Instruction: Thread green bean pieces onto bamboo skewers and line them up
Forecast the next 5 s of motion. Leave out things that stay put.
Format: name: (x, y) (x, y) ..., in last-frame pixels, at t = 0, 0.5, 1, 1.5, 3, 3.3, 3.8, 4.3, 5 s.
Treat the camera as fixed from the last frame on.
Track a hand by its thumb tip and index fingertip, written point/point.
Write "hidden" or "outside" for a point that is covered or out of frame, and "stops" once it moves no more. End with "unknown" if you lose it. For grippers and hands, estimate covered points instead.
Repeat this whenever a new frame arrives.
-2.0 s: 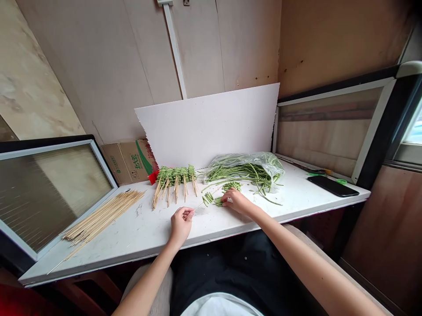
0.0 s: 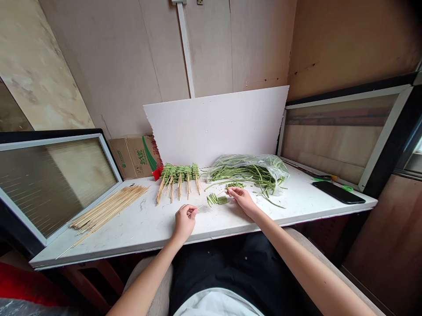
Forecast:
green bean piece: (228, 190) (227, 191) (227, 193) (228, 191) (226, 190) (225, 191) (217, 198) hidden hidden
right hand: (229, 189)/(227, 192) (229, 190)/(226, 194) (228, 191)/(226, 194) (231, 188)/(229, 193) (226, 191)/(227, 194) (225, 191)/(226, 195) (217, 197)/(219, 201) (224, 201)/(221, 199) (228, 201)/(225, 204)

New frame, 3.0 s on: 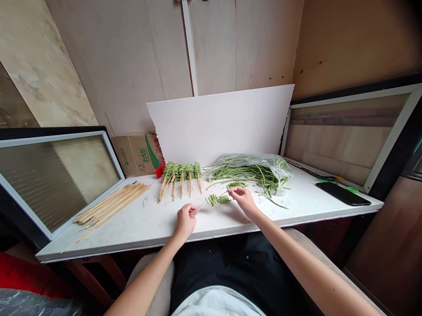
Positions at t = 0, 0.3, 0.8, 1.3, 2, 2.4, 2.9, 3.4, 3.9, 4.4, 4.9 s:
green bean piece: (228, 190) (227, 190) (219, 197) hidden hidden hidden hidden hidden hidden hidden hidden
green bean piece: hidden hidden hidden hidden (229, 198) (233, 191) stops
right hand: (228, 190)/(229, 193) (228, 190)/(228, 194) (219, 196)/(221, 200) (226, 200)/(223, 198) (230, 200)/(227, 203) (232, 192)/(232, 191) (234, 189)/(232, 191) stops

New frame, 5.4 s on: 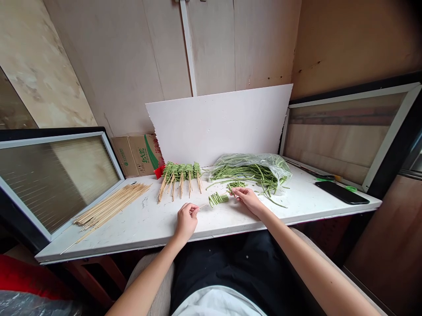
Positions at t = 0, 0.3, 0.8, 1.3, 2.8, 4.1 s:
green bean piece: (231, 190) (230, 191) (230, 191) (229, 192) (226, 193) (217, 198)
right hand: (233, 190)/(231, 193) (233, 190)/(231, 194) (233, 191)/(230, 194) (231, 190)/(229, 193) (227, 190)/(227, 195) (217, 196)/(219, 202)

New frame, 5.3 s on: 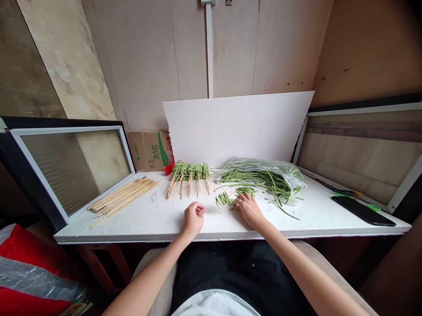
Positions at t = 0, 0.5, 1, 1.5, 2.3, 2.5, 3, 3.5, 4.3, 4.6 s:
green bean piece: (233, 205) (238, 197) stops
right hand: (237, 204)/(234, 207) (238, 195)/(236, 197) (243, 193)/(239, 198) (242, 193)/(239, 198) (241, 194)/(239, 194) stops

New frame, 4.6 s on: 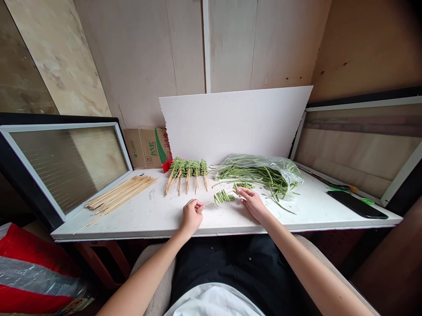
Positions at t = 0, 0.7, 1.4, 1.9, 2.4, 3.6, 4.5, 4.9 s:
green bean piece: (237, 190) (235, 191) (234, 192) (228, 197) hidden hidden hidden hidden
right hand: (238, 190)/(237, 189) (237, 191)/(235, 192) (235, 191)/(234, 194) (230, 194)/(231, 200) (237, 195)/(232, 194) (237, 195)/(236, 194) (238, 196)/(236, 195) (237, 198)/(237, 198)

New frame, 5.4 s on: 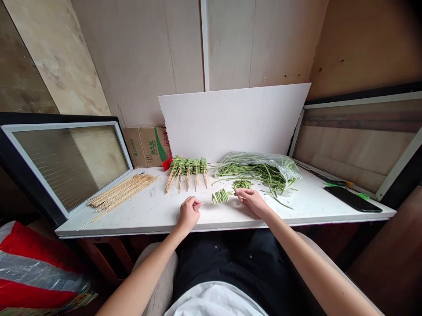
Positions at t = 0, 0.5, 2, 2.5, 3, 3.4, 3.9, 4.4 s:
green bean piece: hidden hidden (230, 197) (230, 198) (238, 191) stops
right hand: (237, 191)/(235, 194) (233, 192)/(233, 196) (235, 199)/(230, 194) (233, 199)/(229, 197) (237, 191)/(236, 193) (236, 192)/(235, 193) stops

